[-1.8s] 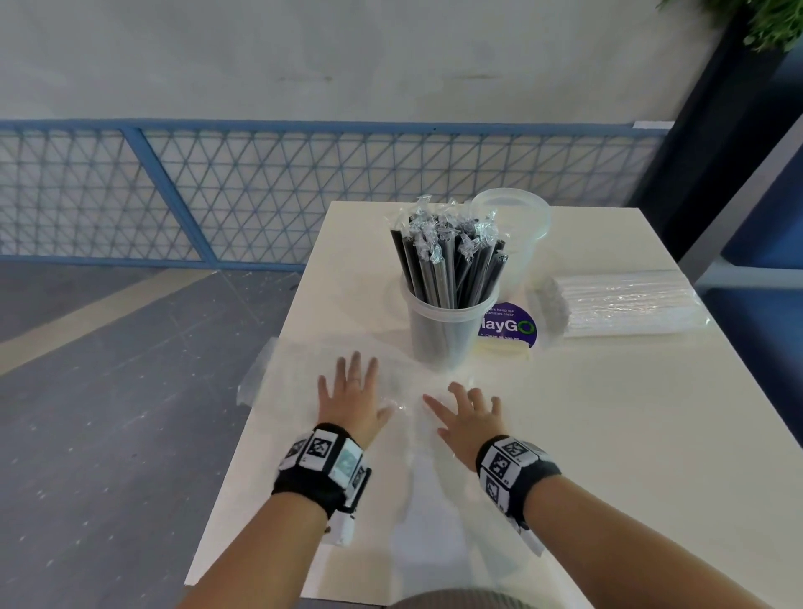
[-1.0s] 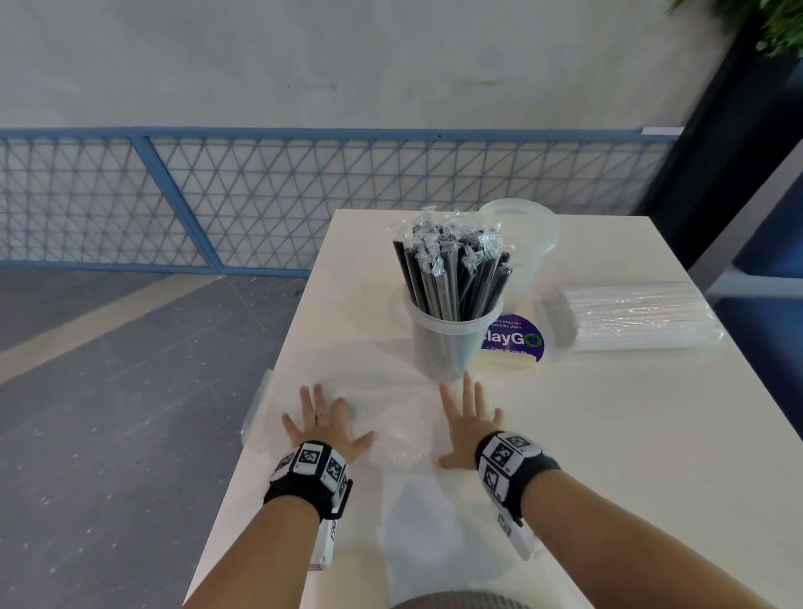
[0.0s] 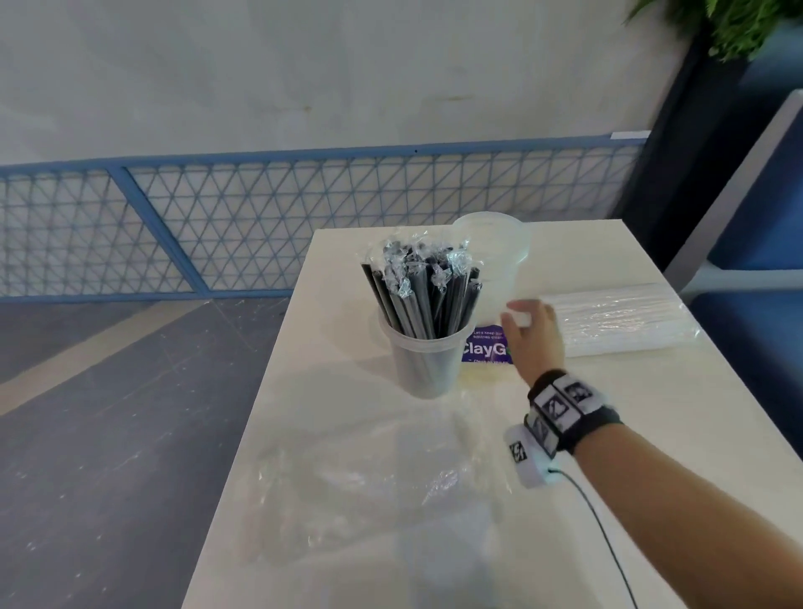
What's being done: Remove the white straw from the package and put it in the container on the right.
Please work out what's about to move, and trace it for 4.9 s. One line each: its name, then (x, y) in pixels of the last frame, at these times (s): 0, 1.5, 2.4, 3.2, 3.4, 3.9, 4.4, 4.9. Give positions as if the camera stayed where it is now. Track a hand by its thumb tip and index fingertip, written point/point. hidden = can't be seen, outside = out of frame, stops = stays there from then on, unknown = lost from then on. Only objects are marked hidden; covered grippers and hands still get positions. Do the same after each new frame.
clear package of white straws: (615, 320) (615, 320) (614, 327) (672, 384) (649, 398) (621, 417) (633, 436) (575, 369)

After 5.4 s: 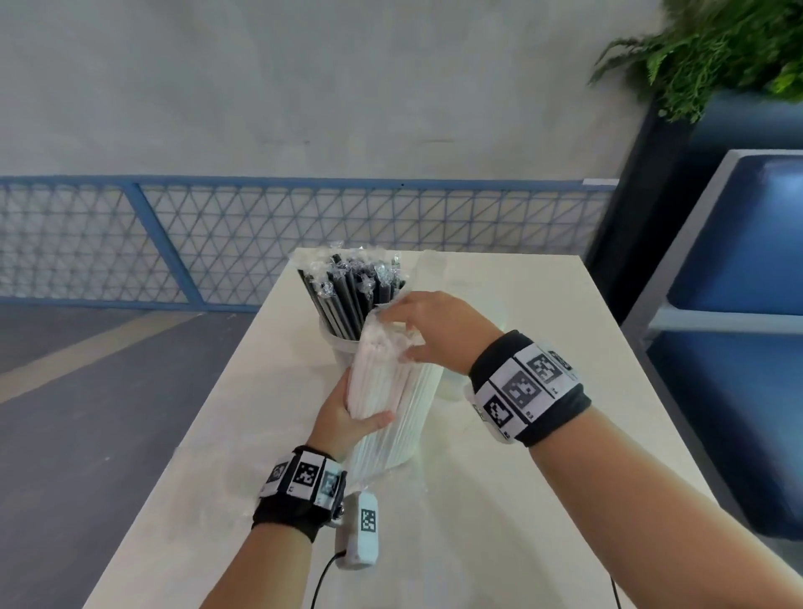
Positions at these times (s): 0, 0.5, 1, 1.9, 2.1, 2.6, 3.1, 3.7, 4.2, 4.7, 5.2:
bunch of white wrapped straws: hidden hidden hidden (400, 317) (412, 289) (420, 257) (462, 209) (421, 230) (489, 165) (455, 213) (573, 121)
left hand: (401, 416)/(375, 370) (391, 407)/(378, 354) (388, 390)/(380, 364) (403, 386)/(391, 353) (397, 386)/(388, 356) (398, 381)/(387, 357) (404, 377)/(389, 358) (400, 378)/(387, 360) (400, 370)/(387, 358) (403, 368)/(389, 366) (387, 367)/(379, 361)
right hand: (401, 353)/(373, 315) (375, 364)/(372, 324) (370, 348)/(359, 327) (372, 306)/(391, 308) (386, 258)/(399, 262) (375, 297)/(388, 291) (406, 248)/(411, 243) (364, 301)/(379, 289) (420, 218)/(429, 218) (394, 266)/(407, 260) (499, 166)/(507, 165)

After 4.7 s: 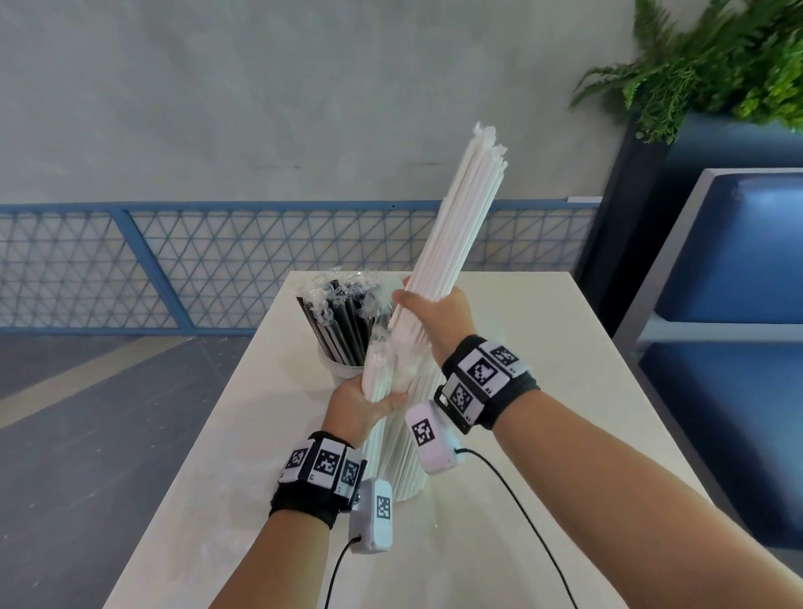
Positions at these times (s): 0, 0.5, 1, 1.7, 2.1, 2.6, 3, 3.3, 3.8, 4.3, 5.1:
clear package of white straws: (398, 421) (391, 407) (396, 405) (404, 401) (400, 404) (396, 403) (391, 404) (388, 405) (390, 410) stops
bunch of white wrapped straws: (452, 239) (562, 150) (623, 139) (528, 195) (476, 315) (468, 330) (480, 330) stops
left hand: (405, 393)/(391, 391) (389, 392)/(380, 386) (394, 389)/(384, 387) (402, 391)/(394, 388) (399, 396)/(392, 386) (395, 397)/(390, 386) (391, 400)/(386, 391) (404, 429)/(376, 361) (399, 418)/(386, 380) (401, 420)/(389, 376) (395, 424)/(389, 377)
right hand: (394, 292)/(406, 285) (492, 193)/(500, 192) (550, 175)/(562, 183) (487, 247)/(500, 236) (456, 297)/(457, 290) (446, 292)/(448, 292) (412, 332)/(423, 320) (419, 371)/(418, 335) (403, 372)/(404, 331) (402, 373)/(404, 329) (403, 394)/(430, 347)

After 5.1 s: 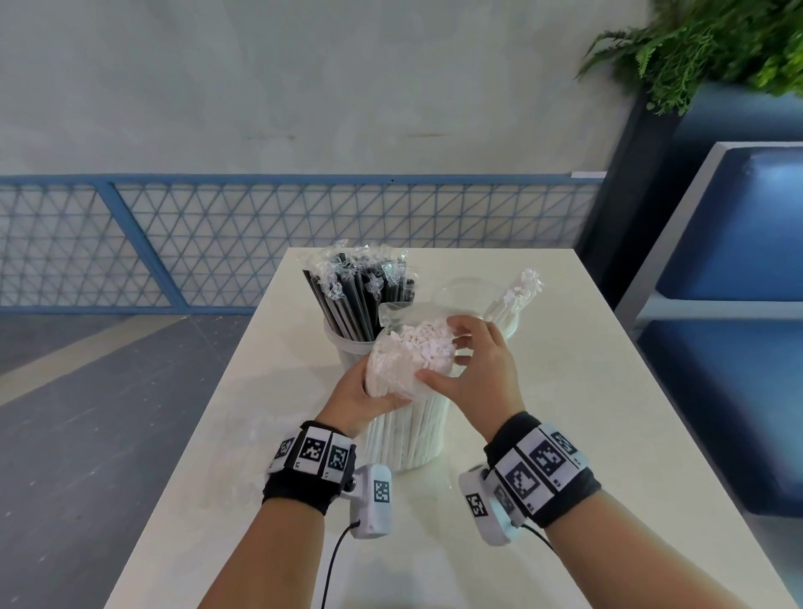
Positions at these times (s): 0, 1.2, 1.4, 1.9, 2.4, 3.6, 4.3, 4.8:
clear package of white straws: (408, 392) (409, 393) (409, 395) (410, 379) (413, 379) (410, 372) (411, 369) (410, 376)
bunch of white wrapped straws: hidden (434, 368) (436, 365) (484, 304) (494, 294) (528, 189) (481, 290) (491, 285)
left hand: (408, 402)/(401, 355) (426, 407)/(409, 346) (424, 404)/(410, 342) (421, 380)/(407, 345) (422, 375)/(407, 344) (407, 366)/(394, 341) (409, 364)/(399, 341) (413, 371)/(400, 340)
right hand: (418, 373)/(445, 324) (412, 377)/(439, 332) (413, 378)/(435, 352) (487, 247)/(491, 249) (465, 286)/(473, 280) (487, 190)/(502, 186) (470, 260)/(464, 255) (422, 326)/(419, 300)

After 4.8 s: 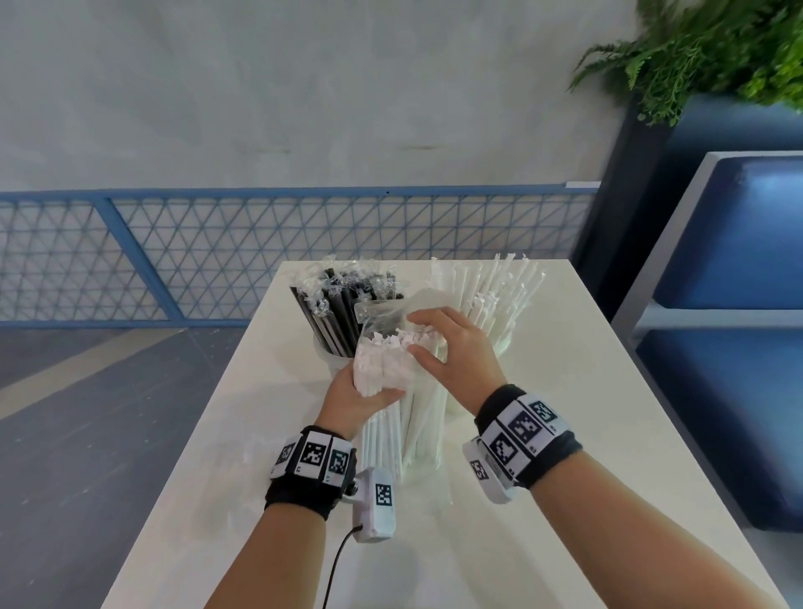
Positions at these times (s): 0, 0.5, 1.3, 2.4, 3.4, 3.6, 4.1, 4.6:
bunch of white wrapped straws: hidden (422, 368) (443, 328) (471, 293) (535, 253) (560, 236) (490, 274) (464, 276)
left hand: (403, 390)/(390, 358) (406, 399)/(393, 360) (401, 383)/(389, 359) (396, 381)/(386, 361) (388, 384)/(371, 362) (388, 381)/(370, 363) (395, 378)/(382, 355) (404, 373)/(390, 354)
right hand: (411, 345)/(407, 318) (399, 393)/(409, 354) (434, 283)/(454, 294) (481, 236)/(485, 240) (532, 212)/(548, 209) (554, 195)/(588, 186) (460, 270)/(494, 264) (457, 242)/(461, 229)

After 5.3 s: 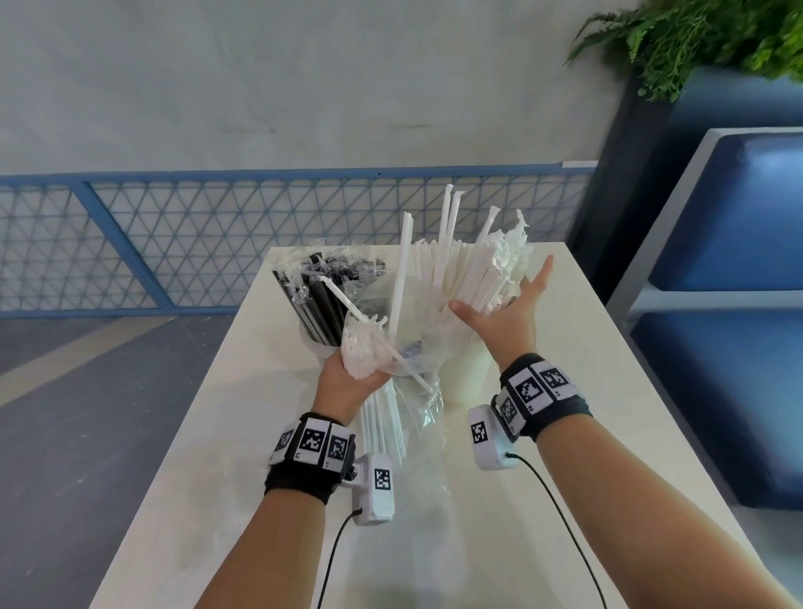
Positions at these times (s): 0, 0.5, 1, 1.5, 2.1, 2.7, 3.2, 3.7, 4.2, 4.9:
clear package of white straws: (394, 384) (395, 383) (392, 381) (389, 384) (386, 392) (394, 387) (401, 387) (399, 374) (388, 363) (374, 335)
bunch of white wrapped straws: (483, 279) (478, 272) (469, 267) (471, 278) (471, 278) (471, 278) (471, 278) hidden hidden hidden
bunch of white wrapped straws: hidden hidden hidden hidden (381, 373) (407, 349) (424, 317) (448, 291) (505, 208) (454, 277)
left hand: (393, 365)/(376, 344) (395, 367)/(379, 345) (392, 368)/(377, 343) (392, 372)/(375, 346) (403, 427)/(369, 317) (411, 403)/(374, 330) (412, 402)/(405, 365) (418, 405)/(405, 380) (397, 408)/(388, 398) (397, 389)/(387, 374)
right hand: (448, 302)/(545, 260) (453, 308)/(487, 266) (448, 295)/(486, 253) (420, 326)/(415, 314) (358, 389)/(375, 338) (392, 324)/(397, 313) (395, 334)/(399, 309) (414, 278)/(428, 268) (462, 196)/(488, 190) (428, 307)/(461, 290)

